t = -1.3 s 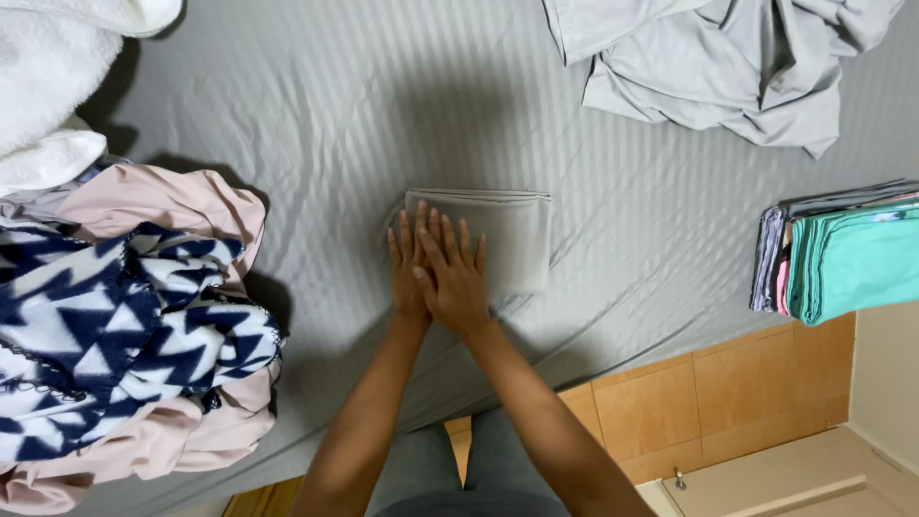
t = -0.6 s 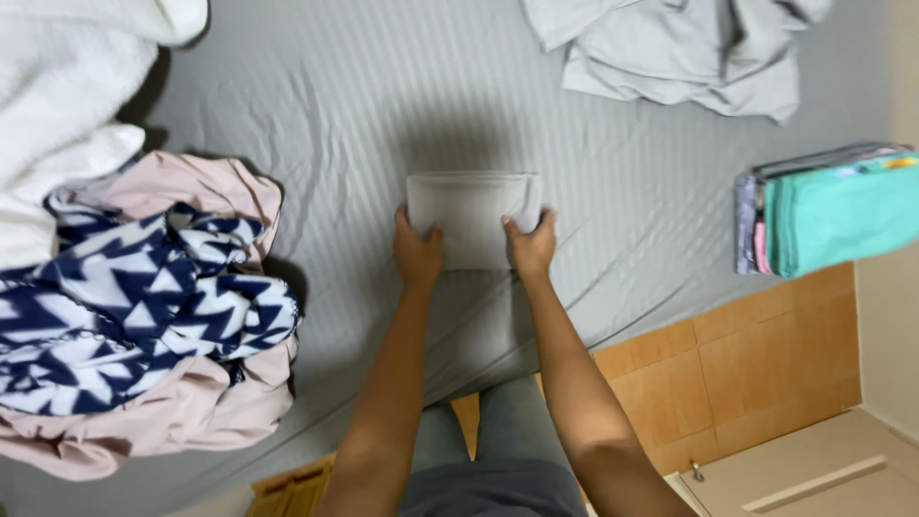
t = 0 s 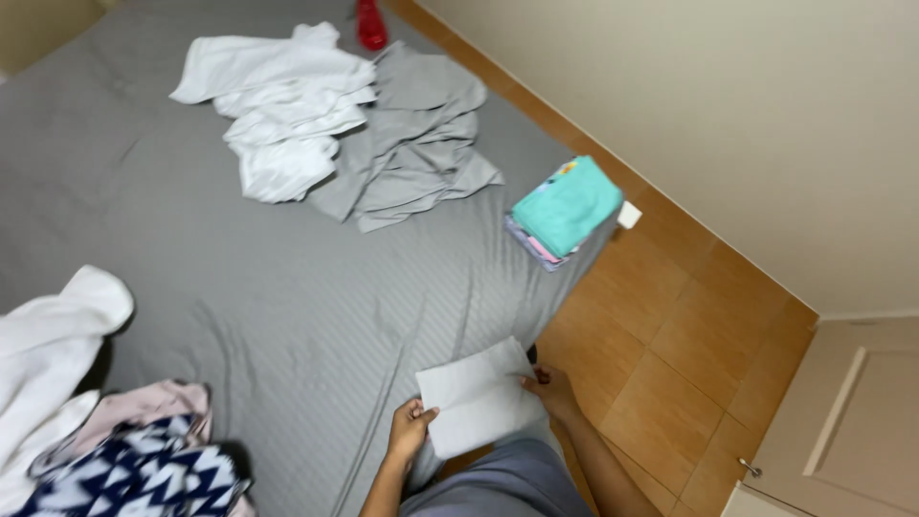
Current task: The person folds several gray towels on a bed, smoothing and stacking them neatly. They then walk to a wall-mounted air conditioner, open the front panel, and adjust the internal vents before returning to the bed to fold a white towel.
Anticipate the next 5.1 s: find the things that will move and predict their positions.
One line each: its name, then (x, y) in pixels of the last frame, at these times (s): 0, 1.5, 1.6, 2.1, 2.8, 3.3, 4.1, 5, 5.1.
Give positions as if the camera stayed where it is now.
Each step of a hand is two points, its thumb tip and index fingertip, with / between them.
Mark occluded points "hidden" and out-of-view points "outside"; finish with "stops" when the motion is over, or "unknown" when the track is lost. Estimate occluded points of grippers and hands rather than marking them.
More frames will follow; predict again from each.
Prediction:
gray folded cloth: (480, 398) (552, 206) (553, 199) (570, 228) stops
gray pillowcase: hidden (385, 143) (385, 143) (385, 143) (385, 143) (385, 143) (385, 143) (413, 169) (417, 182)
left hand: (437, 409)/(433, 411) (516, 229)/(512, 239) (519, 226)/(506, 231) (566, 253)/(526, 211) (514, 374)/(455, 340) (448, 370)/(379, 338) (482, 265)/(423, 249) (478, 224)/(437, 185) (482, 224)/(458, 177)
right hand: (519, 377)/(521, 373) (584, 199)/(593, 186) (567, 199)/(578, 176) (551, 222)/(554, 193) (602, 322)/(618, 285) (572, 341)/(585, 302) (456, 157)/(450, 135) (476, 205)/(461, 189) (488, 224)/(475, 205)

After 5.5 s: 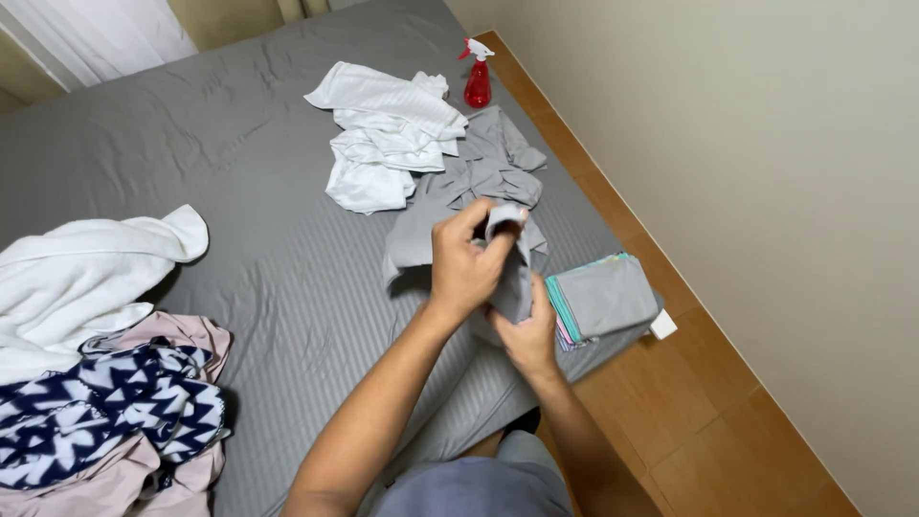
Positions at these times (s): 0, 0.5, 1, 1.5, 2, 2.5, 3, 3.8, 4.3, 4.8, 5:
gray pillowcase: (481, 256) (520, 348) outside (538, 393) (380, 342) (339, 276) (343, 214) (414, 378) (420, 375) (453, 285) (389, 208)
left hand: (512, 222)/(517, 212) (426, 300)/(412, 297) outside/(690, 448) (550, 383)/(539, 379) (302, 334)/(295, 330) (140, 144)/(121, 140) outside outside outside (367, 410)/(365, 392) (359, 399)/(359, 377)
right hand: (487, 304)/(511, 272) (767, 354)/(762, 335) outside (516, 509)/(594, 466) (421, 325)/(421, 319) (420, 308)/(432, 295) (542, 180)/(545, 173) outside outside/(521, 515) (503, 130)/(514, 122) (220, 85)/(197, 74)

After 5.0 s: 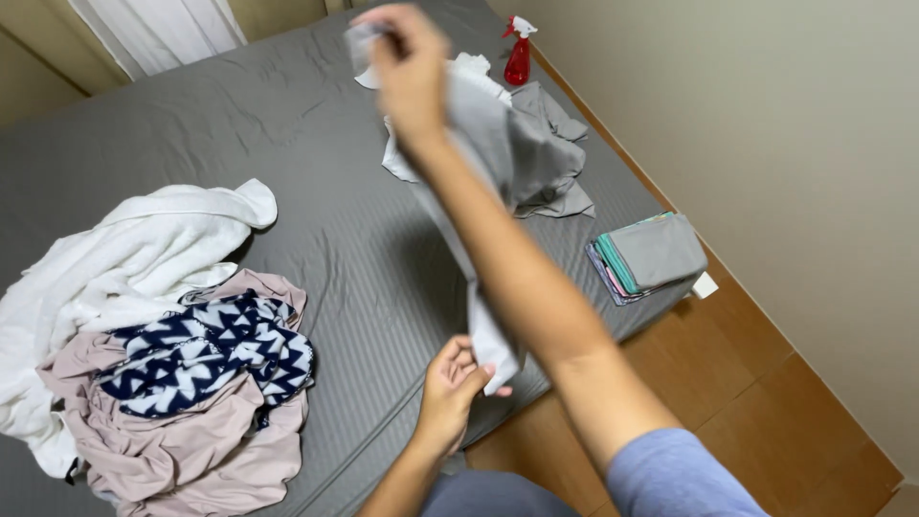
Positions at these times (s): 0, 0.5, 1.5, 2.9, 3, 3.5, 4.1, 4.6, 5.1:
gray pillowcase: (485, 180) (439, 303) (447, 312) (479, 371) (479, 373) (473, 329) (475, 309) stops
left hand: (492, 363)/(488, 342) (436, 456)/(439, 448) (357, 402)/(347, 411) (387, 498)/(386, 497) (387, 501)/(390, 497) (377, 395)/(375, 402) (387, 274)/(387, 275) (412, 268)/(408, 263) (408, 271)/(402, 272)
right hand: (378, 39)/(363, 25) (331, 422)/(331, 419) (493, 403)/(498, 401) (586, 485)/(589, 483) (585, 489)/(587, 487) (598, 371)/(598, 370) (548, 258)/(549, 255) (542, 263)/(546, 260) (543, 254)/(550, 256)

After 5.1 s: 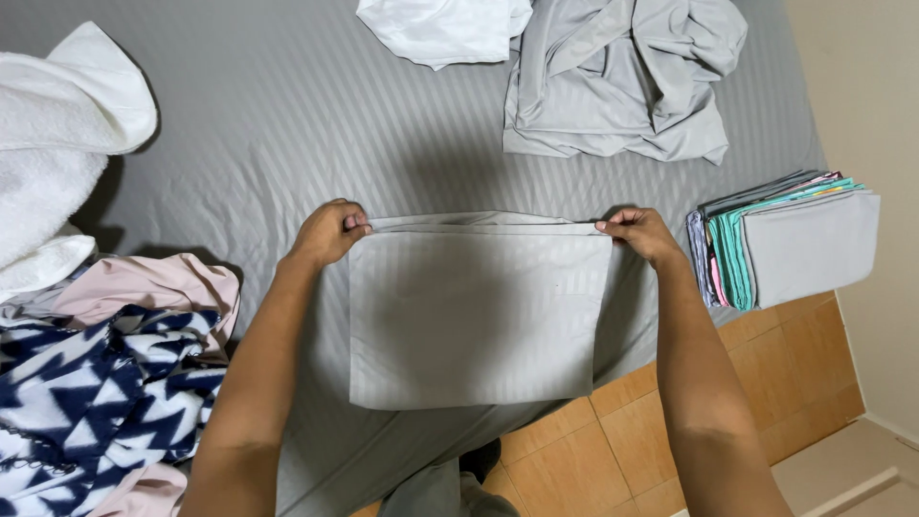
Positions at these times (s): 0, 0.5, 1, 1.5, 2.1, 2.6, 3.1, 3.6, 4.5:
gray pillowcase: (477, 313) (472, 306) (467, 306) (477, 298) (480, 300) (565, 322) (504, 320) (513, 324) (500, 330)
left hand: (368, 229)/(358, 227) (361, 208)/(353, 219) (347, 229)/(340, 230) (357, 212)/(352, 212) (359, 218)/(355, 212) (308, 406)/(317, 392) (377, 407)/(380, 397) (404, 234)/(392, 246) (459, 271)/(435, 237)
right hand: (598, 226)/(608, 231) (595, 217)/(604, 227) (592, 238)/(599, 245) (603, 214)/(609, 223) (599, 220)/(614, 216) (791, 386)/(804, 373) (603, 397)/(603, 391) (639, 262)/(641, 266) (465, 300)/(473, 269)

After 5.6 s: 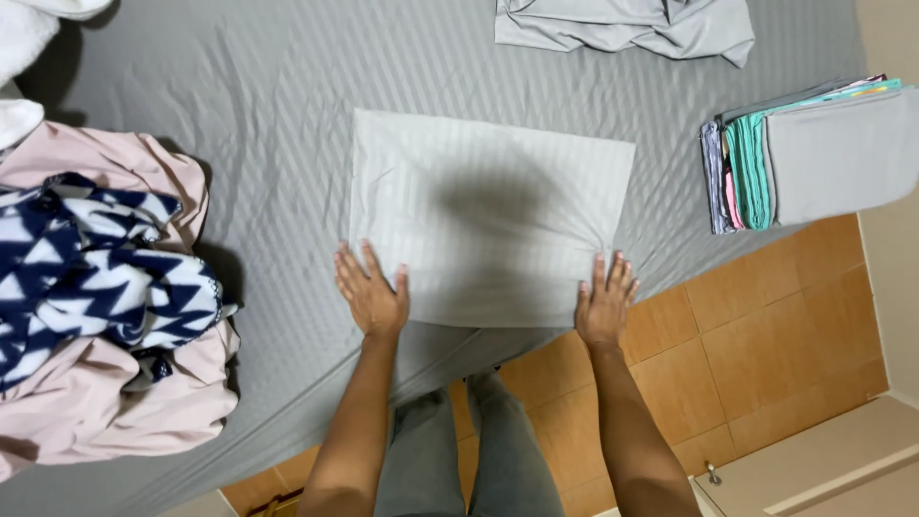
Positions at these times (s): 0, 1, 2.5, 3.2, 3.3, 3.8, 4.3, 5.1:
gray pillowcase: (485, 223) (452, 239) (430, 347) (457, 262) (463, 246) (472, 204) (464, 196) (464, 196)
left hand: (403, 266)/(361, 240) (343, 306)/(351, 308) (340, 420)/(342, 413) (341, 223)/(345, 223) (345, 194)/(349, 193) (369, 154)/(367, 155) (419, 210)/(392, 170) (426, 244)/(396, 211)
right hand: (582, 282)/(601, 253) (381, 121)/(398, 113) (537, 409)/(529, 399) (579, 226)/(583, 226) (573, 197)/(579, 197) (567, 154)/(569, 160) (421, 214)/(430, 178) (498, 235)/(509, 201)

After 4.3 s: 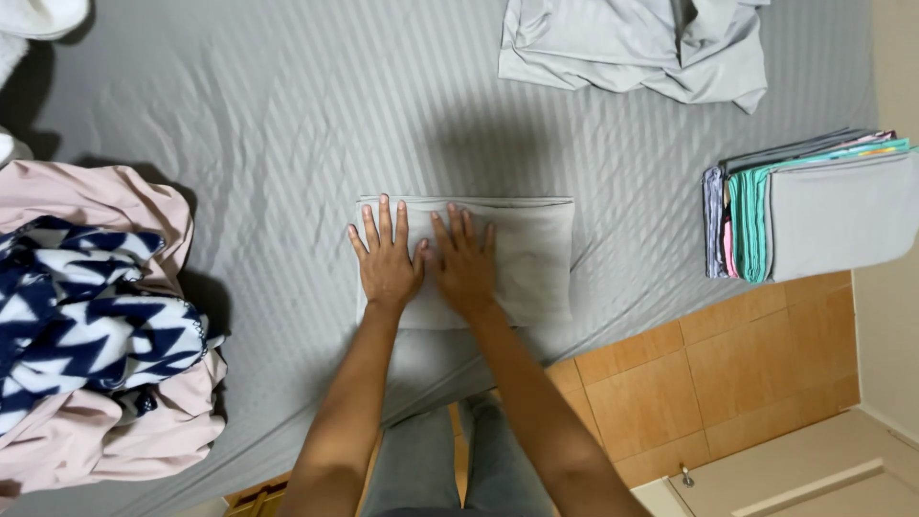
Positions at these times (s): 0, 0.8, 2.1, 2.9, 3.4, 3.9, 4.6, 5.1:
gray pillowcase: (465, 263) (465, 263) (538, 272) (484, 274) (497, 231) (498, 209) (499, 221) (492, 210)
left hand: (424, 242)/(399, 203) (429, 275)/(401, 242) (426, 303)/(422, 286) (409, 382)/(427, 349) (427, 254)/(423, 245) (438, 158)/(432, 166) (476, 208)/(455, 166) (457, 198)/(415, 160)
right hand: (426, 249)/(436, 214) (501, 270)/(513, 237) (671, 205)/(687, 177) (534, 385)/(527, 363) (570, 261)/(578, 255) (563, 174)/(566, 184) (491, 212)/(512, 177) (534, 207)/(576, 195)

